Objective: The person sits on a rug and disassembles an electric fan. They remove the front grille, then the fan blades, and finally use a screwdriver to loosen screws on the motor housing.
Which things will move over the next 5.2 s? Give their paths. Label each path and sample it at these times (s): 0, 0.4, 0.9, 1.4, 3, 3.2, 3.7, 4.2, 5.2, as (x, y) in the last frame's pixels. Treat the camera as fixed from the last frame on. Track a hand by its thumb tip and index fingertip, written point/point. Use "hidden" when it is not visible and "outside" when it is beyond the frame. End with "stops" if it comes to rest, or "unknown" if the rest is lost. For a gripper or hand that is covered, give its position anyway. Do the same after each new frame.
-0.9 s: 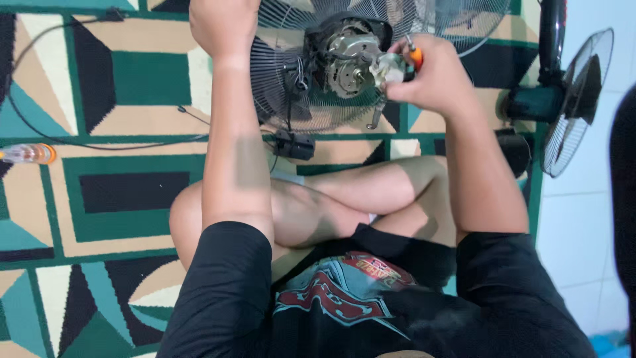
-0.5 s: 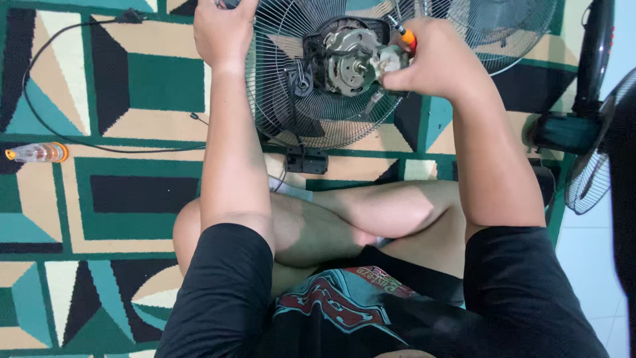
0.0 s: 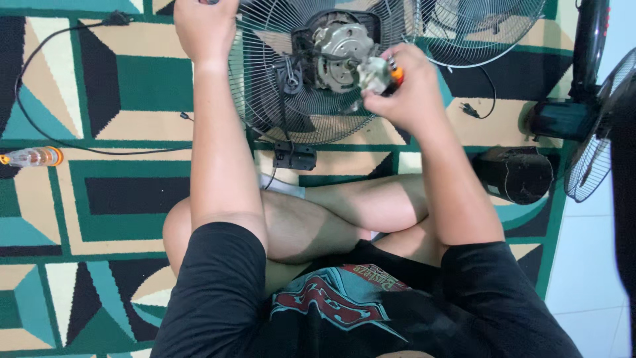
fan motor with wire grille: (336, 55) (326, 49) (316, 49) (311, 48) (331, 82) stops
red and orange screwdriver: (396, 72) (379, 79) (442, 59) (412, 63) (428, 83) (419, 103) (400, 118) (419, 128) (419, 128)
white plastic gearbox: (373, 76) (357, 74) (347, 78) (347, 78) (347, 78) (347, 78) (347, 78) (347, 96) (343, 93)
left hand: outside/(213, 1) outside/(206, 11) outside/(202, 32) (220, 7)/(208, 34) (232, 52)/(231, 49) (245, 81)/(235, 48) (286, 76)/(286, 58) (292, 98)/(288, 83) (342, 110)/(334, 99)
right hand: (368, 92)/(385, 67) (349, 92)/(372, 78) (417, 51)/(416, 59) (399, 60)/(397, 65) (419, 73)/(415, 89) (411, 92)/(408, 106) (401, 99)/(418, 95) (348, 114)/(366, 96) (359, 88)/(361, 96)

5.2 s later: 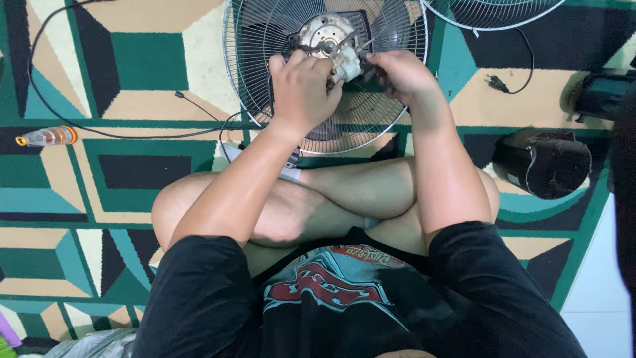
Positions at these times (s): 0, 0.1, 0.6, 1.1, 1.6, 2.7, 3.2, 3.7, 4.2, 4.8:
white plastic gearbox: (347, 65) (348, 65) (365, 72) (356, 73) hidden hidden (360, 68) (364, 75) (362, 85) (358, 84)
left hand: (341, 82)/(331, 71) (341, 83)/(332, 74) (364, 123)/(353, 81) (323, 82)/(316, 71) (295, 66)/(296, 44) (292, 94)/(295, 82) (320, 82)/(316, 65) (332, 88)/(328, 87) (332, 96)/(329, 99) (331, 92)/(320, 81)
right hand: (369, 59)/(371, 68) (370, 61)/(371, 68) (394, 34)/(385, 50) (419, 30)/(403, 39) (338, 79)/(335, 57) (335, 94)/(330, 80) (359, 84)/(383, 57) (360, 90)/(373, 69) (357, 102)/(376, 79) (360, 98)/(353, 71)

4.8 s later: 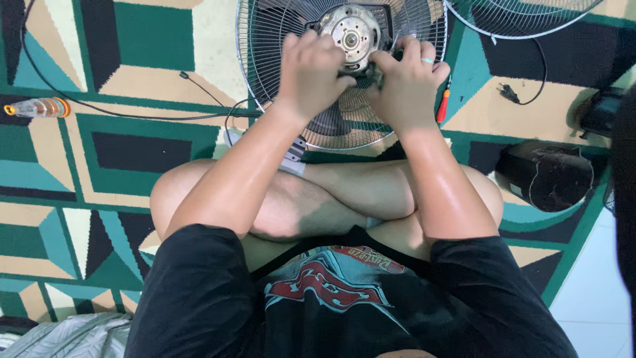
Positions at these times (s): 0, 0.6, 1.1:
left hand: (348, 79)/(337, 67) (318, 64)/(312, 48) (323, 69)/(324, 56)
right hand: (376, 88)/(373, 60) (375, 94)/(375, 68) (367, 77)/(375, 67)

